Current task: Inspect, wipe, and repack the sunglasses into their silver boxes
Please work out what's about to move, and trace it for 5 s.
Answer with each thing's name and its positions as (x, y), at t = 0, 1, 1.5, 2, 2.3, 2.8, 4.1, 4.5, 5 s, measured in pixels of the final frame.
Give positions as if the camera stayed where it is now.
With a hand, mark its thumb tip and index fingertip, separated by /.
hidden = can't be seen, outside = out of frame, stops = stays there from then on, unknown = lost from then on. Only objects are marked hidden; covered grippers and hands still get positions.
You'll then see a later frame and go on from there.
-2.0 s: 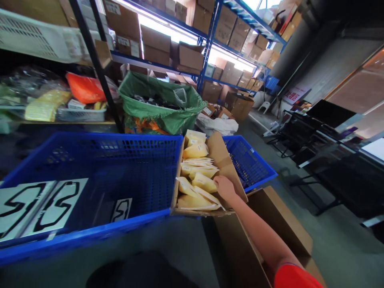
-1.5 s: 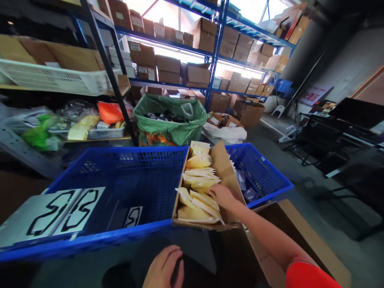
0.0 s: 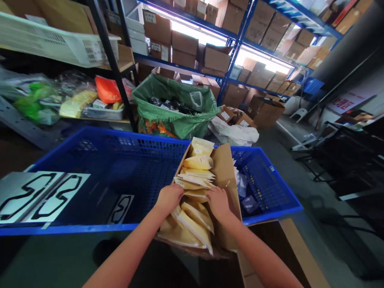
left hand: (184, 194)/(180, 196) (171, 183)/(171, 187) (182, 178)/(184, 178) (186, 182)/(186, 184) (182, 178)/(183, 180) (186, 178)/(188, 182) stops
right hand: (205, 195)/(206, 199) (191, 191)/(193, 190) (202, 180)/(200, 180) (190, 187)/(192, 183) (202, 184)/(202, 184) (197, 183)/(197, 185) (197, 184)/(192, 182) stops

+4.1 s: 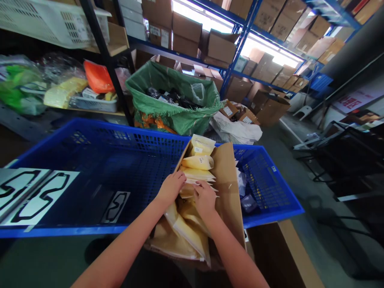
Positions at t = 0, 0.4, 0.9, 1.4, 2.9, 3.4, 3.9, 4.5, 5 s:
yellow label packet: (192, 214) (192, 214) (192, 214) (192, 214) (201, 228) (200, 233) (205, 252) (199, 246) (198, 247)
left hand: (185, 183)/(185, 182) (186, 183)/(185, 182) (187, 183)/(186, 182) (187, 181)/(186, 181) (191, 219)/(194, 213) (197, 207)/(193, 205) (208, 226)/(208, 219) (187, 216)/(186, 214) (191, 227)/(195, 228)
right hand: (196, 188)/(191, 186) (194, 189)/(188, 185) (196, 190)/(190, 184) (186, 196)/(187, 182) (207, 233)/(206, 226) (215, 227)/(212, 224) (214, 228)/(211, 219) (216, 232)/(210, 227) (208, 242)/(198, 230)

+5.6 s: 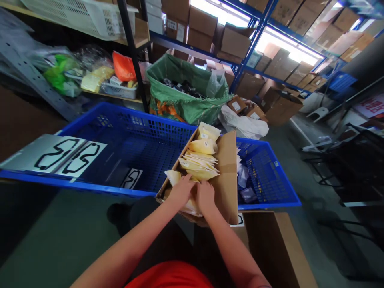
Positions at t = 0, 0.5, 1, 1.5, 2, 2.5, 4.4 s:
white barcode label: hidden hidden hidden hidden (199, 195) (188, 180) hidden
left hand: (191, 189)/(195, 184) (197, 190)/(194, 190) (197, 193)/(193, 192) (195, 193)/(192, 190) (194, 190)/(191, 189) (189, 179)/(186, 181) unknown
right hand: (196, 188)/(195, 187) (206, 188)/(203, 184) (200, 195)/(196, 189) (201, 193)/(199, 187) (202, 193)/(201, 190) (190, 193)/(193, 195) (207, 201)/(204, 204)

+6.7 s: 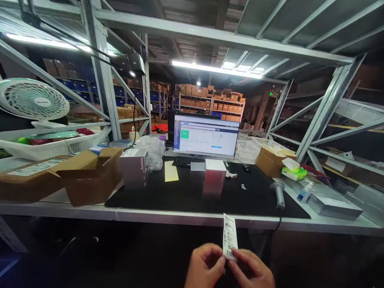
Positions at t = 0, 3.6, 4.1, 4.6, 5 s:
white barcode label: (230, 238) hidden (212, 158) (211, 156) (213, 151)
left hand: (229, 254)/(225, 258) (177, 174)/(174, 176) (211, 156)/(208, 168) (208, 155)/(206, 163) (207, 159)/(207, 159)

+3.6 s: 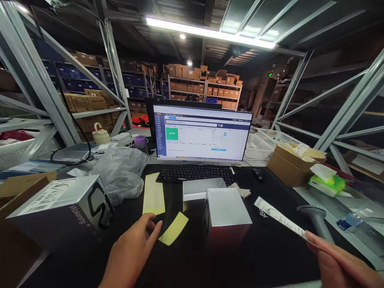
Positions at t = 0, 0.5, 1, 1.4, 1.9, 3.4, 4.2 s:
white barcode label: hidden (233, 214) (226, 201) (233, 193) (227, 203) (223, 213) (223, 213)
closed silver box: (227, 218) (227, 218) (227, 218) (227, 218) (232, 229) (227, 227) (226, 226)
left hand: (160, 221)/(157, 222) (232, 215)/(224, 238) (222, 202)/(217, 215) (220, 211)/(217, 202) (219, 239)/(201, 194) (214, 230)/(213, 199) (214, 222)/(211, 195)

